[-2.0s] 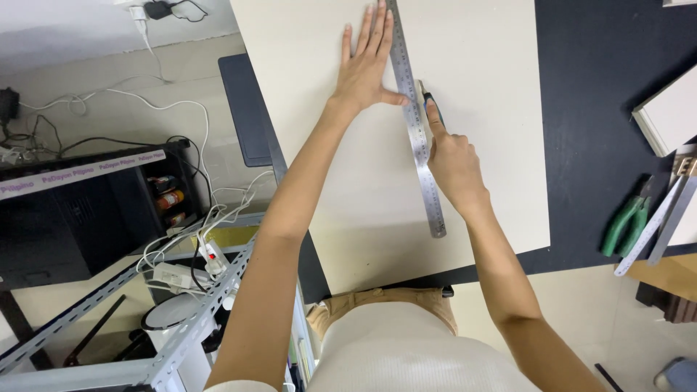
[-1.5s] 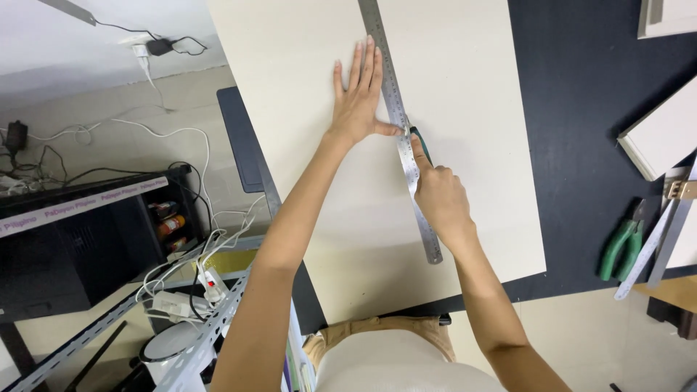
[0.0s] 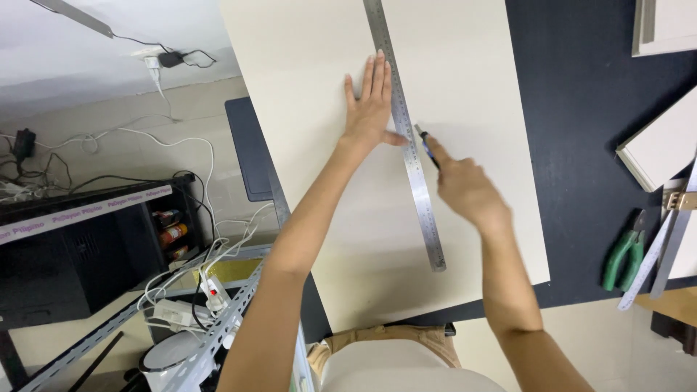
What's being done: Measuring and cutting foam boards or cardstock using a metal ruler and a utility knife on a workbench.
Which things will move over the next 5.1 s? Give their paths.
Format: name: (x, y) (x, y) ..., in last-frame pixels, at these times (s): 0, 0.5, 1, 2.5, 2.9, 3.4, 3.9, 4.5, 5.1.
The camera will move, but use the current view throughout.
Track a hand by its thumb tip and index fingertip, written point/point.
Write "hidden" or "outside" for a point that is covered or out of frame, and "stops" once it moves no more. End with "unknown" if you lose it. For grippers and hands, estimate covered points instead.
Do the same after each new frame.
long steel ruler: (405, 133) (407, 125) (407, 126) (405, 123) (405, 121) (404, 115) (406, 117) (404, 117) (406, 112)
blue and black utility knife: (427, 146) outside (390, 30) outside (417, 150) outside outside (438, 83) outside
right hand: (449, 170)/(429, 134) outside (415, 57)/(388, 24) outside (438, 179)/(415, 137) outside (404, 13)/outside (455, 95)/(439, 75) outside

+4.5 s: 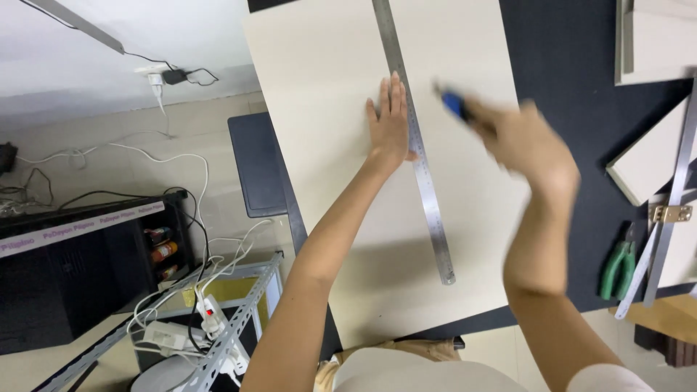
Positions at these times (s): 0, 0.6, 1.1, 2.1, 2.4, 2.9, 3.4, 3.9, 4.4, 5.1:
long steel ruler: (415, 137) (416, 132) (417, 134) (435, 230) (439, 254) (439, 261) (442, 264) stops
blue and black utility knife: (455, 106) outside outside (481, 230) (497, 303) (480, 333) stops
left hand: (417, 164)/(401, 85) (417, 163)/(404, 85) (417, 163)/(404, 85) (435, 245)/(421, 181) (438, 266)/(427, 211) (438, 269)/(427, 213) (441, 271)/(430, 214) (443, 274)/(436, 216) stops
right hand: (473, 118)/(455, 99) (418, 13)/outside (420, 18)/outside (482, 256)/(487, 235) (495, 328)/(507, 305) (484, 361)/(488, 339) (493, 372)/(486, 337) (500, 380)/(486, 337) stops

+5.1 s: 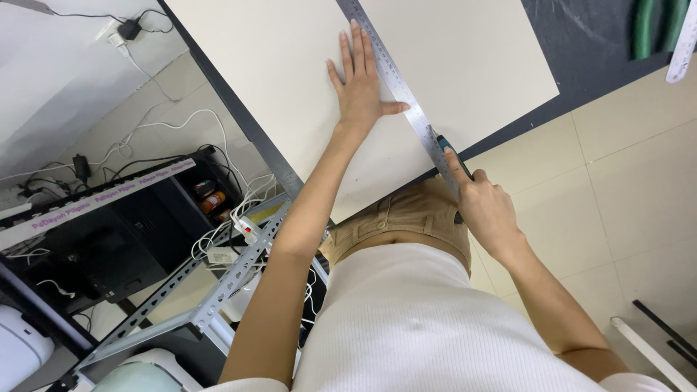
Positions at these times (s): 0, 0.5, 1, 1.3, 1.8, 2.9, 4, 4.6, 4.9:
blue and black utility knife: (445, 147) (446, 145) (445, 146) (443, 146) (443, 146) (376, 27) (374, 27) (454, 134) (377, 24)
right hand: (480, 194)/(452, 151) (473, 188)/(451, 148) (470, 189)/(449, 147) (469, 188)/(449, 148) (468, 190)/(449, 147) (410, 70)/(381, 27) (402, 60)/(380, 23) (474, 163)/(459, 123) (400, 57)/(385, 20)

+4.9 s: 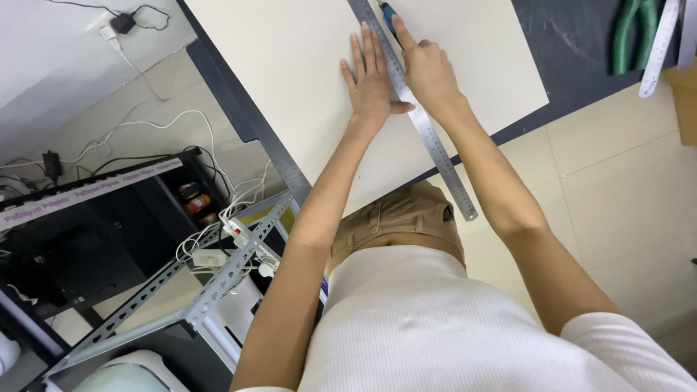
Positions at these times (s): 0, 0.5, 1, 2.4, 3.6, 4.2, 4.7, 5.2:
long steel ruler: (402, 89) (406, 90) (397, 85) (393, 74) (359, 88) (349, 78) (364, 81) (367, 84)
blue and black utility knife: (390, 19) (458, 163) (377, 6) outside (374, 34) outside outside (574, 35)
cream cardboard panel: hidden hidden hidden (449, 29) (434, 36) outside outside outside
left hand: (412, 110)/(372, 34) (412, 108)/(372, 32) (409, 109)/(372, 32) (408, 105)/(366, 29) (353, 87)/(324, 56) (346, 87)/(326, 57) (355, 84)/(337, 53) (353, 84)/(337, 52)
right hand: (410, 51)/(398, 15) (490, 202)/(459, 164) (397, 43)/(384, 3) (512, 28)/(545, 28) (392, 52)/(373, 19) (517, 16)/(540, 17) (525, 27)/(545, 29) (535, 85)/(550, 79)

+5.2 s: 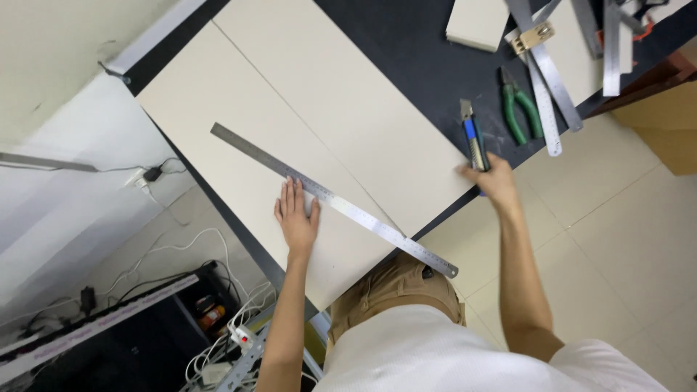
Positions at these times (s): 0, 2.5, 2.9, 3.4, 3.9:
long steel ruler: (329, 198) (333, 205) (317, 196) (323, 179) (418, 93)
blue and black utility knife: (473, 137) (694, 70) (430, 210) (427, 198) (483, 154)
cream cardboard sheet: (264, 169) (272, 175) (273, 178) (285, 177) (261, 197)
cream cardboard panel: (343, 103) (615, 19) (541, 29) stops
left hand: (316, 201)/(300, 181) (296, 230)/(267, 219) (277, 245)/(258, 240) (269, 227)/(263, 232) (284, 235)/(275, 239)
right hand: (458, 176)/(469, 169) (695, 49)/outside (415, 235)/(431, 228) (427, 231)/(430, 217) (453, 177)/(470, 162)

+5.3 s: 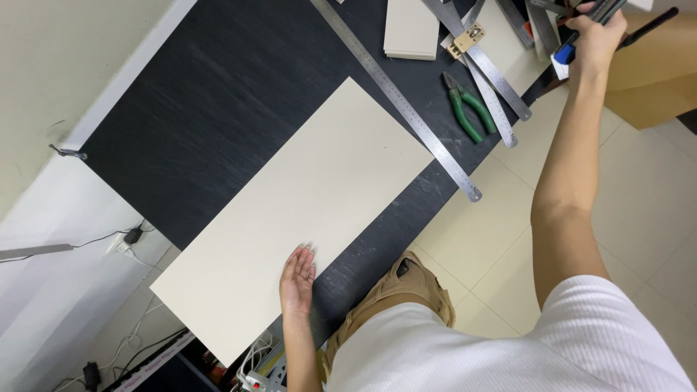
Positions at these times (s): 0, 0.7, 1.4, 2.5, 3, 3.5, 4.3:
blue and black utility knife: (588, 26) (563, 43) (436, 185) (317, 231) (313, 235) (315, 230) (206, 275)
cream cardboard sheet: (292, 220) (293, 221) (269, 243) (257, 243) (253, 247) (255, 242) (266, 236)
combination square: (548, 15) (538, 37) (363, 129) (146, 329) (150, 322) (159, 313) (182, 300)
left hand: (295, 256)/(300, 247) (297, 259)/(303, 250) (345, 205)/(327, 178) (146, 309)/(149, 312) (146, 311)/(149, 295) (160, 293)/(156, 280) (186, 281)/(178, 279)
right hand: (569, 20)/(584, 11) (556, 78)/(570, 57) (392, 198)/(407, 197) (306, 244)/(310, 244) (303, 248)/(305, 248) (306, 242)/(308, 243) (229, 289)/(205, 268)

